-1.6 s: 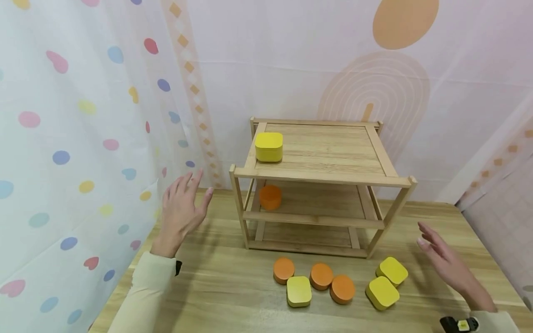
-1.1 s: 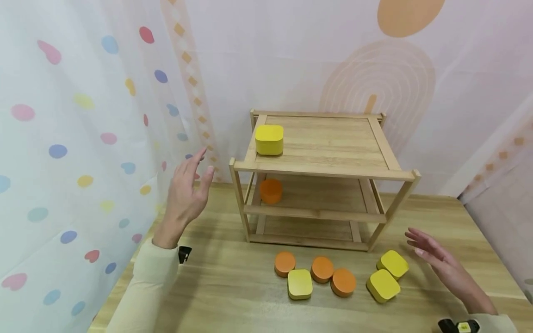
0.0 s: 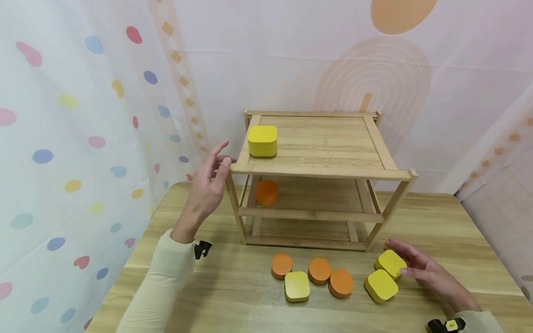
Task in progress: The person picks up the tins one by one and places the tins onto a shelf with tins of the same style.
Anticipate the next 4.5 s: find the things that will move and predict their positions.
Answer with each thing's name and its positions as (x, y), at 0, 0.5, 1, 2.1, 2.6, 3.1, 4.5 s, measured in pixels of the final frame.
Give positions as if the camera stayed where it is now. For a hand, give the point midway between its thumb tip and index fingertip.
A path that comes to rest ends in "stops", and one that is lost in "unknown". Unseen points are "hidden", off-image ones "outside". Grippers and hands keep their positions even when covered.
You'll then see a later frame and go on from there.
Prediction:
yellow square tin: (390, 265) (390, 265) (390, 265) (391, 265) (391, 265) (392, 263) (419, 234)
right hand: (381, 253) (379, 259) (378, 259) (377, 260) (377, 259) (377, 256) (404, 228)

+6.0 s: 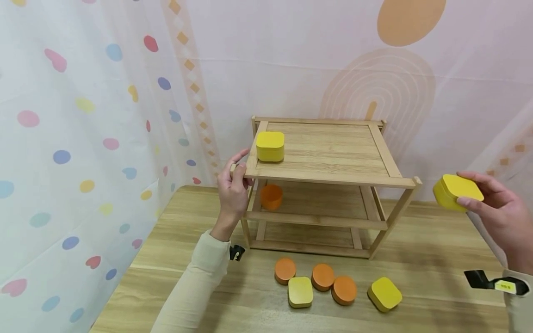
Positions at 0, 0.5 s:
yellow square tin: (457, 192) (448, 170)
right hand: (443, 186) (433, 164)

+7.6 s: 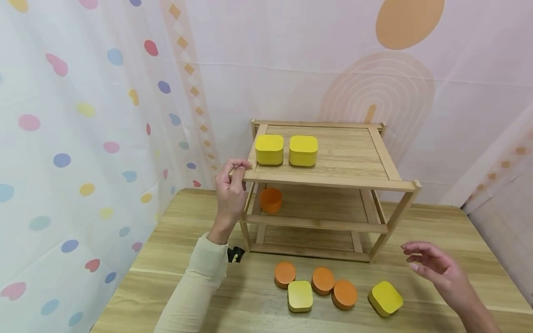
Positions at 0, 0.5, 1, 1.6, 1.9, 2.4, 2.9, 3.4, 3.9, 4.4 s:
yellow square tin: (386, 299) (386, 299) (386, 299) (386, 299) (386, 299) (385, 297) (384, 295) (384, 290) (386, 286) (395, 276)
right hand: (394, 256) (384, 272) (375, 278) (371, 288) (372, 290) (373, 290) (372, 289) (372, 285) (374, 278) (383, 270)

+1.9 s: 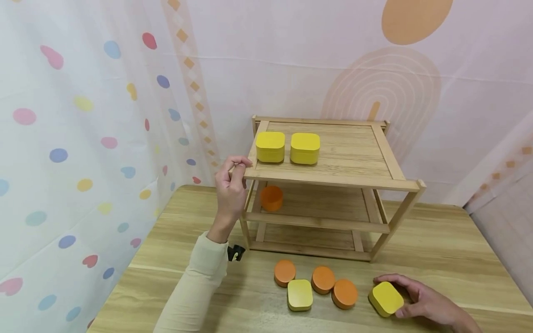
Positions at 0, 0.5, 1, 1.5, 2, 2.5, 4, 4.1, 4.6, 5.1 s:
yellow square tin: (386, 299) (385, 297) (385, 294) (385, 290) (387, 286) (396, 276) (437, 239) (440, 236) (454, 213) (467, 191)
right hand: (373, 290) (373, 289) (373, 289) (373, 285) (374, 278) (384, 269) (424, 233) (427, 230) (442, 208) (454, 185)

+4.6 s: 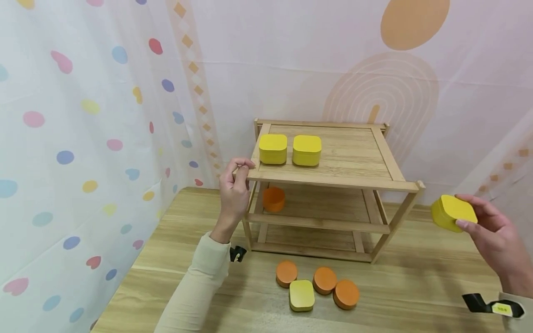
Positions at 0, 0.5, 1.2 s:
yellow square tin: (453, 214) (465, 191) (440, 162)
right hand: (442, 208) (452, 185) (428, 158)

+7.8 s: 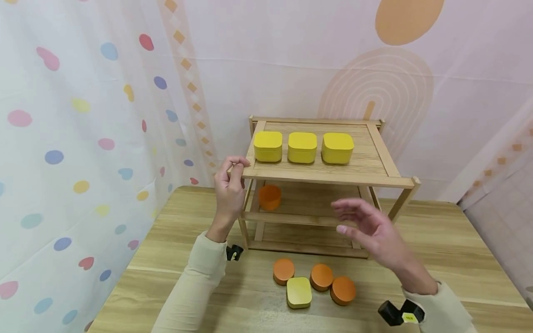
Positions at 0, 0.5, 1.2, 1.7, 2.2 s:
right hand: (326, 218) (299, 260) (293, 281) (288, 284) (281, 293)

